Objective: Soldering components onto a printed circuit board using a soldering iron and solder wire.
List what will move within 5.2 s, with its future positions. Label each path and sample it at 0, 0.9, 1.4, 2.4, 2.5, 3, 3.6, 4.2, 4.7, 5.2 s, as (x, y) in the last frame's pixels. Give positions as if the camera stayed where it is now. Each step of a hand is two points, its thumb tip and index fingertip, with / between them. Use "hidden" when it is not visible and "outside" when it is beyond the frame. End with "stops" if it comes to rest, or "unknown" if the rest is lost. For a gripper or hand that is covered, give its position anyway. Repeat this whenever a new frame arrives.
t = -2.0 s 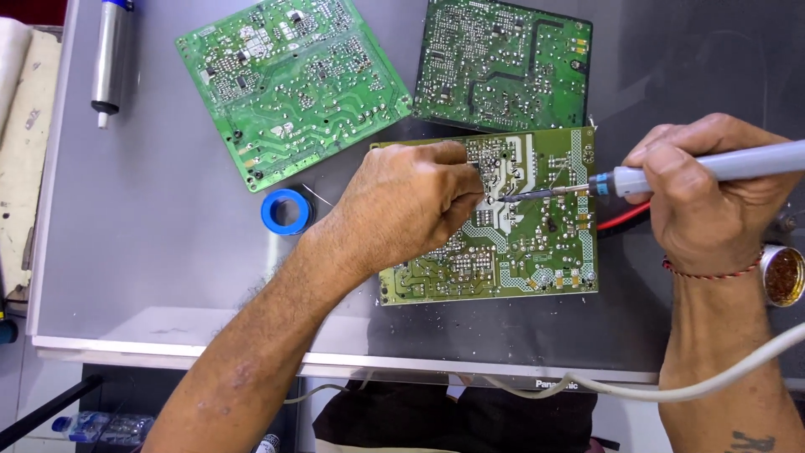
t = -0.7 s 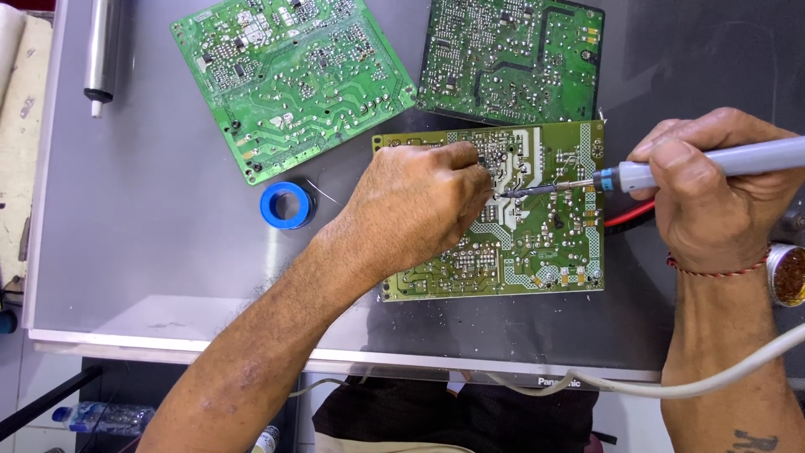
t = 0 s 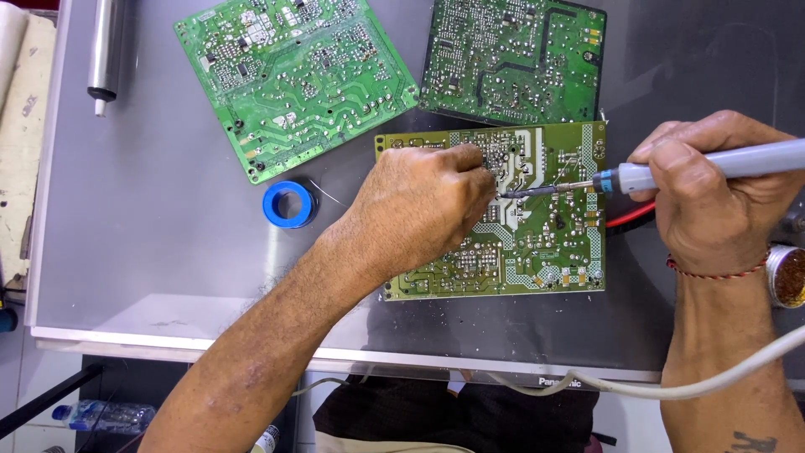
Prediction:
gray soldering iron: (644, 177) (645, 176) (652, 174) (661, 174) (659, 173) (625, 180) stops
short piece of solder wire: (496, 195) (496, 195) hidden hidden hidden (467, 197) stops
left hand: (480, 182)/(462, 205) (468, 195)/(466, 206) (451, 184)/(483, 174) (458, 150)/(462, 142) (447, 154)/(456, 159) (428, 195)/(429, 212) (425, 185)/(428, 201) (425, 186)/(431, 200) (427, 190)/(429, 204) (429, 192)/(429, 205)
right hand: (659, 143)/(665, 154) (661, 143)/(664, 150) (674, 140)/(678, 159) (690, 149)/(690, 164) (686, 148)/(687, 166) (643, 151)/(646, 164) (637, 152)/(641, 168) stops

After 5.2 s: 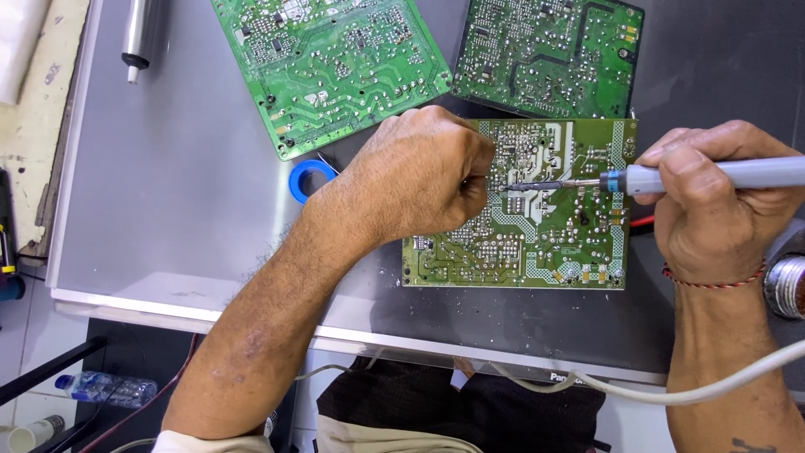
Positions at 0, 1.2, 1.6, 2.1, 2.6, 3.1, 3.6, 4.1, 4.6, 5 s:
left hand: (455, 181)/(455, 193) (469, 188)/(463, 192) (477, 191)/(469, 191) (475, 190)/(470, 193) (474, 193)/(468, 193) (458, 182)/(455, 194) (474, 184)/(469, 198) (467, 181)/(468, 192) stops
right hand: (669, 150)/(672, 164) (674, 165)/(680, 178) (672, 168)/(672, 176) (674, 167)/(675, 178) (670, 168)/(667, 175) (692, 162)/(695, 174) (684, 160)/(690, 176) (680, 162)/(681, 176) stops

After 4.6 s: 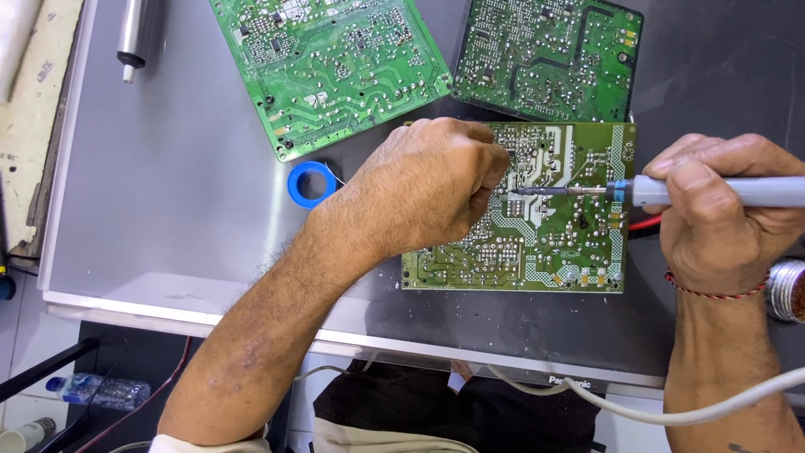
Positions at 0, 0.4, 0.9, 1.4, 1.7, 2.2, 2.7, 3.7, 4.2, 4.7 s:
gray soldering iron: (655, 191) (655, 191) (655, 190) (655, 190) (655, 190) (656, 191) (683, 187) (653, 188) stops
left hand: (465, 188)/(468, 198) (466, 185)/(468, 195) (470, 184)/(468, 194) (472, 185)/(471, 194) (470, 186)/(470, 195) (463, 181)/(465, 192) (467, 144)/(481, 158) (457, 181)/(463, 194) stops
right hand: (679, 167)/(682, 181) (679, 165)/(682, 179) (678, 164)/(675, 176) (679, 166)/(681, 179) (679, 164)/(680, 179) (678, 164)/(683, 178) (718, 166)/(717, 177) (675, 160)/(679, 174) stops

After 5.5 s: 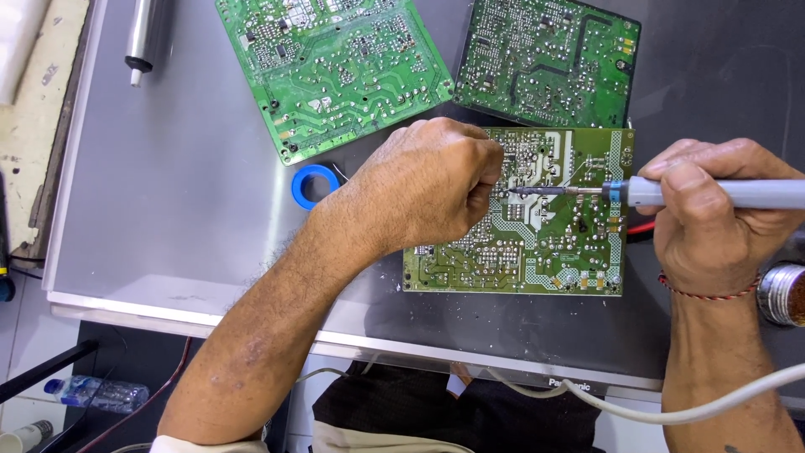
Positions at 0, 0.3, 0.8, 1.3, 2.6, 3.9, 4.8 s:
gray soldering iron: (650, 193) (650, 192) (650, 193) (652, 192) (652, 191) (649, 193) (672, 185)
left hand: (462, 186)/(464, 197) (463, 185)/(465, 195) (467, 185)/(468, 194) (467, 185)/(466, 192) (471, 185)/(468, 194) (471, 189)/(469, 194) (480, 142)/(485, 154)
right hand: (675, 167)/(676, 178) (673, 166)/(675, 178) (674, 167)/(677, 180) (676, 166)/(675, 179) (676, 164)/(676, 178) (673, 167)/(672, 177) (703, 163)/(701, 182)

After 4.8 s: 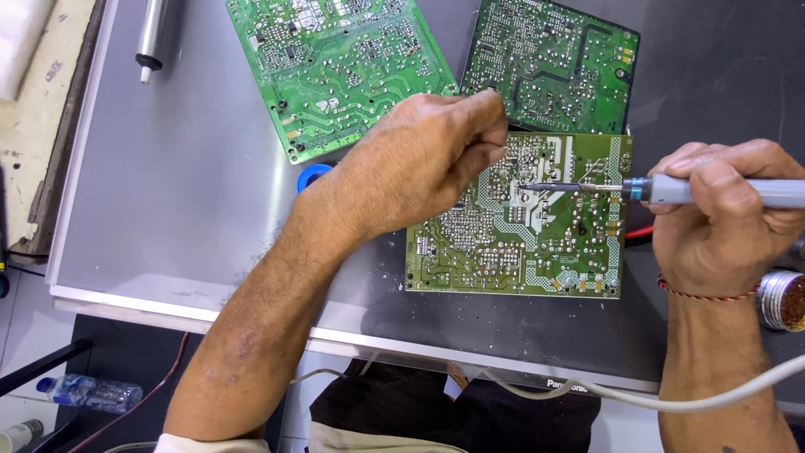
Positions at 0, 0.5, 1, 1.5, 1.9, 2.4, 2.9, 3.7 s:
gray soldering iron: (670, 190) (646, 197) (635, 203) stops
left hand: (484, 145)/(490, 156) (453, 169)/(464, 172) (453, 182)/(462, 199) (452, 184)/(459, 199) (455, 183)/(458, 196) (459, 184)/(459, 195) stops
right hand: (700, 169)/(699, 187) (668, 173)/(671, 188) (658, 175)/(656, 188) (654, 179)/(652, 190) (652, 178)/(651, 188) (652, 179)/(650, 189) (655, 179)/(655, 188) (658, 177)/(655, 186)

